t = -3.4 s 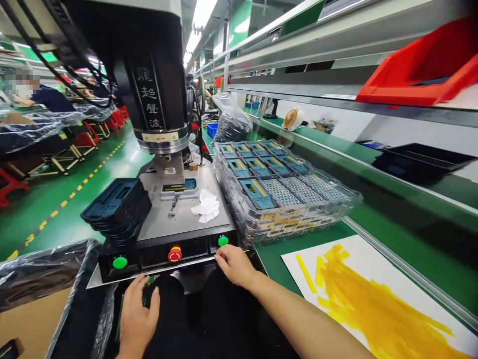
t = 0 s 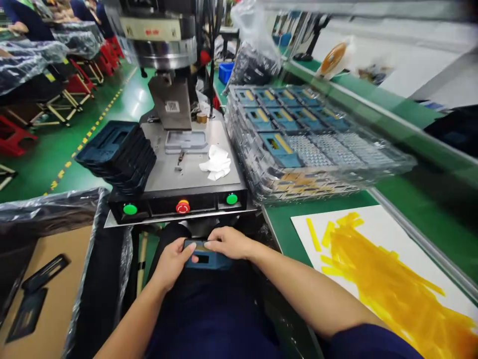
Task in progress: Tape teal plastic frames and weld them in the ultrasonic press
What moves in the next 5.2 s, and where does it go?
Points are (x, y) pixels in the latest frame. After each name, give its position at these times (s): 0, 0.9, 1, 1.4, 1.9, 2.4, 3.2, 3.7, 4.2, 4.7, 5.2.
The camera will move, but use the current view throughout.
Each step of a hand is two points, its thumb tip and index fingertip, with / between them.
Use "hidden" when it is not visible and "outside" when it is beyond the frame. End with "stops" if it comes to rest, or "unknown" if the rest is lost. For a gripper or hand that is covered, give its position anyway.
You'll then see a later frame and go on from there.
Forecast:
teal plastic frame: (205, 256) (199, 246) (200, 248) (196, 250) (234, 188) (319, 144) (309, 150) stops
teal plastic frame: (109, 144) (109, 144) (109, 144) (109, 144) (109, 144) (109, 144) (109, 144) (104, 142) (163, 254) (204, 273) (206, 267)
left hand: (197, 243)/(197, 247) (205, 244)/(181, 224) (197, 239)/(184, 227) (181, 235)/(182, 233) (173, 240)/(175, 241) (180, 249)/(177, 247) (179, 247)/(180, 246) (172, 249)/(172, 245) (157, 242)/(174, 245) (199, 265)/(200, 257) (200, 264)/(200, 256)
right hand: (208, 246)/(212, 249) (209, 238)/(199, 235) (210, 237)/(200, 236) (205, 265)/(197, 234) (245, 218)/(250, 181) (313, 153)/(337, 142) (157, 166)/(151, 154) (82, 171)/(96, 162) (193, 277)/(170, 277) (301, 243)/(293, 233) (362, 236)/(355, 237)

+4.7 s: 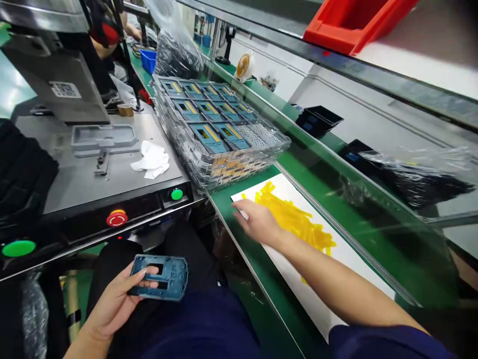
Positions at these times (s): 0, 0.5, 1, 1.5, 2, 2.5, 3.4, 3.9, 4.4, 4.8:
teal plastic frame: (159, 277) (161, 270) (159, 263) (135, 257) (150, 250) (146, 253) (109, 171) (114, 134) (115, 135) (106, 133)
yellow tape strip: hidden hidden (219, 217) (128, 262) (127, 267) (127, 273) (85, 182) (96, 137) (98, 139) (88, 135)
left hand: (150, 272)/(151, 264) (151, 271)/(152, 263) (146, 266)/(147, 260) (116, 267)/(122, 261) (128, 254)/(136, 253) (143, 265)/(137, 252) (103, 277)/(113, 273) (97, 277)/(112, 271) (97, 271)/(113, 267) (101, 271)/(114, 266)
right hand: (237, 213)/(231, 207) (273, 195)/(270, 197) (220, 209)/(216, 197) (152, 242)/(157, 241) (157, 254)/(149, 259) (154, 263)/(145, 270) (117, 185)/(110, 161) (113, 141)/(116, 129) (113, 139)/(111, 130) (103, 143)/(103, 144)

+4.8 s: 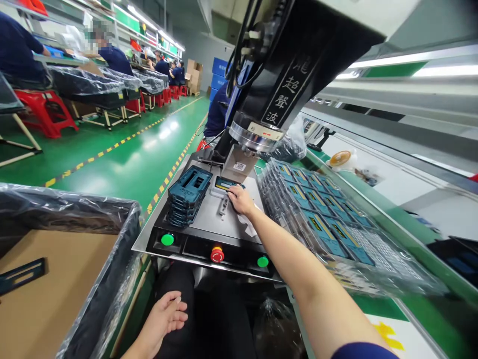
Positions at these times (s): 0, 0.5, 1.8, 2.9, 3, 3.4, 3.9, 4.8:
teal plastic frame: (229, 185) (231, 188) (231, 188) (228, 187) (228, 186) (227, 187) (219, 309) (219, 318)
yellow tape strip: (225, 186) (232, 191) hidden (223, 188) (223, 187) hidden hidden (224, 311)
left hand: (182, 293)/(182, 293) (177, 284)/(170, 270) (184, 304)/(184, 286) (182, 299)/(184, 283) (182, 299)/(184, 283) (181, 302)/(182, 286) (198, 315)/(191, 279) (228, 316)/(202, 282)
right hand: (228, 193)/(224, 192) (234, 245)/(230, 243) (250, 271)/(244, 274) (229, 191)/(233, 190) (228, 191)/(230, 191) (229, 192)/(229, 194) (233, 311)/(235, 315) (234, 313)/(223, 307)

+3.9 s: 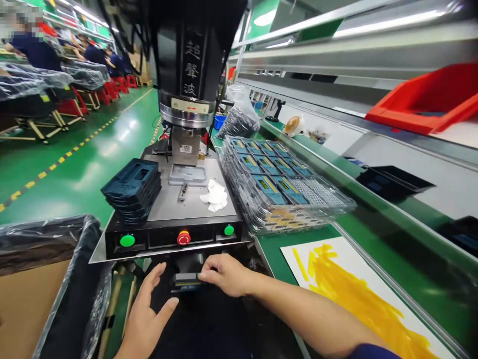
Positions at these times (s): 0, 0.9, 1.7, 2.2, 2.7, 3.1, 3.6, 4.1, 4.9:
teal plastic frame: (188, 282) (194, 291) (199, 270) (312, 180) (309, 188) stops
teal plastic frame: (130, 178) (130, 178) (130, 178) (130, 178) (130, 178) (130, 178) (130, 180) (167, 312) (202, 306)
yellow tape strip: hidden (191, 282) (205, 256) (317, 177) hidden hidden hidden hidden hidden
left hand: (171, 295)/(161, 268) (201, 285)/(174, 266) (165, 270)/(169, 268) (168, 292)/(166, 288) (170, 291)/(166, 287) (172, 285)/(167, 286) (165, 292)/(161, 291) (159, 287)/(169, 284) (195, 299)/(194, 291)
right hand: (200, 279)/(204, 282) (206, 281)/(197, 280) (217, 294)/(211, 251) (306, 188)/(325, 179) (306, 188)/(321, 183) (214, 196)/(213, 183) (127, 201)/(129, 198) (200, 354)/(192, 335) (317, 255)/(320, 249)

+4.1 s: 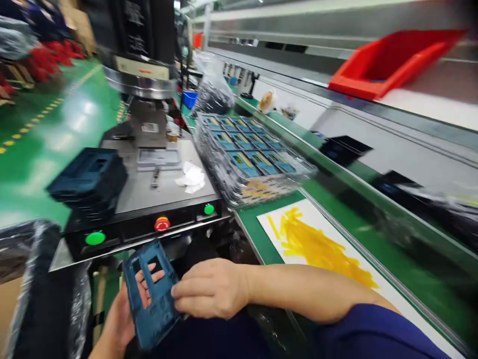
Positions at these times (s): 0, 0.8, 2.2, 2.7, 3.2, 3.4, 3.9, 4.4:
teal plastic frame: (152, 293) (191, 279) (173, 258) (179, 255) (175, 258) (170, 262) (162, 266) (154, 226)
yellow tape strip: hidden hidden (177, 267) (181, 265) (172, 271) (168, 272) (161, 275) (151, 234)
left hand: (142, 274)/(154, 268) (182, 276)/(181, 268) (153, 264)/(165, 264) (173, 264)/(172, 262) (171, 271)/(164, 266) (167, 272)/(162, 267) (159, 275)/(154, 270) (128, 273)/(147, 265)
right hand: (185, 320)/(177, 306) (288, 216)/(291, 211) (187, 254)/(191, 253) (186, 257)/(188, 258) (191, 256)/(190, 237) (187, 268)/(183, 255) (184, 268)/(173, 252) (174, 234)/(159, 208)

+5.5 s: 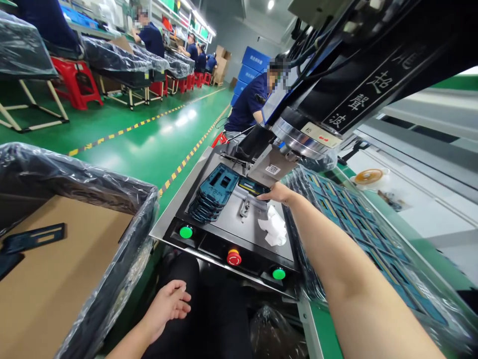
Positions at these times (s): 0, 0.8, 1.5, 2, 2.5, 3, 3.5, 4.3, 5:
teal plastic frame: (254, 187) (260, 192) (260, 192) (260, 192) (260, 192) (258, 189) (258, 188) (244, 325) (244, 321)
yellow tape strip: (249, 188) (250, 190) (250, 190) hidden hidden hidden hidden (256, 335) (249, 316)
left hand: (188, 284)/(188, 286) (191, 270)/(182, 251) (201, 285)/(197, 267) (193, 296)/(193, 283) (192, 293)/(193, 283) (190, 291)/(194, 282) (189, 294)/(193, 284) (232, 319)/(220, 290) (244, 310)/(228, 280)
right hand: (256, 198)/(256, 188) (269, 277)/(262, 278) (273, 281)/(269, 286) (276, 279)/(269, 278) (268, 209)/(271, 203) (260, 194)/(265, 191) (263, 198)/(263, 199) (255, 334)/(255, 323) (262, 316)/(247, 308)

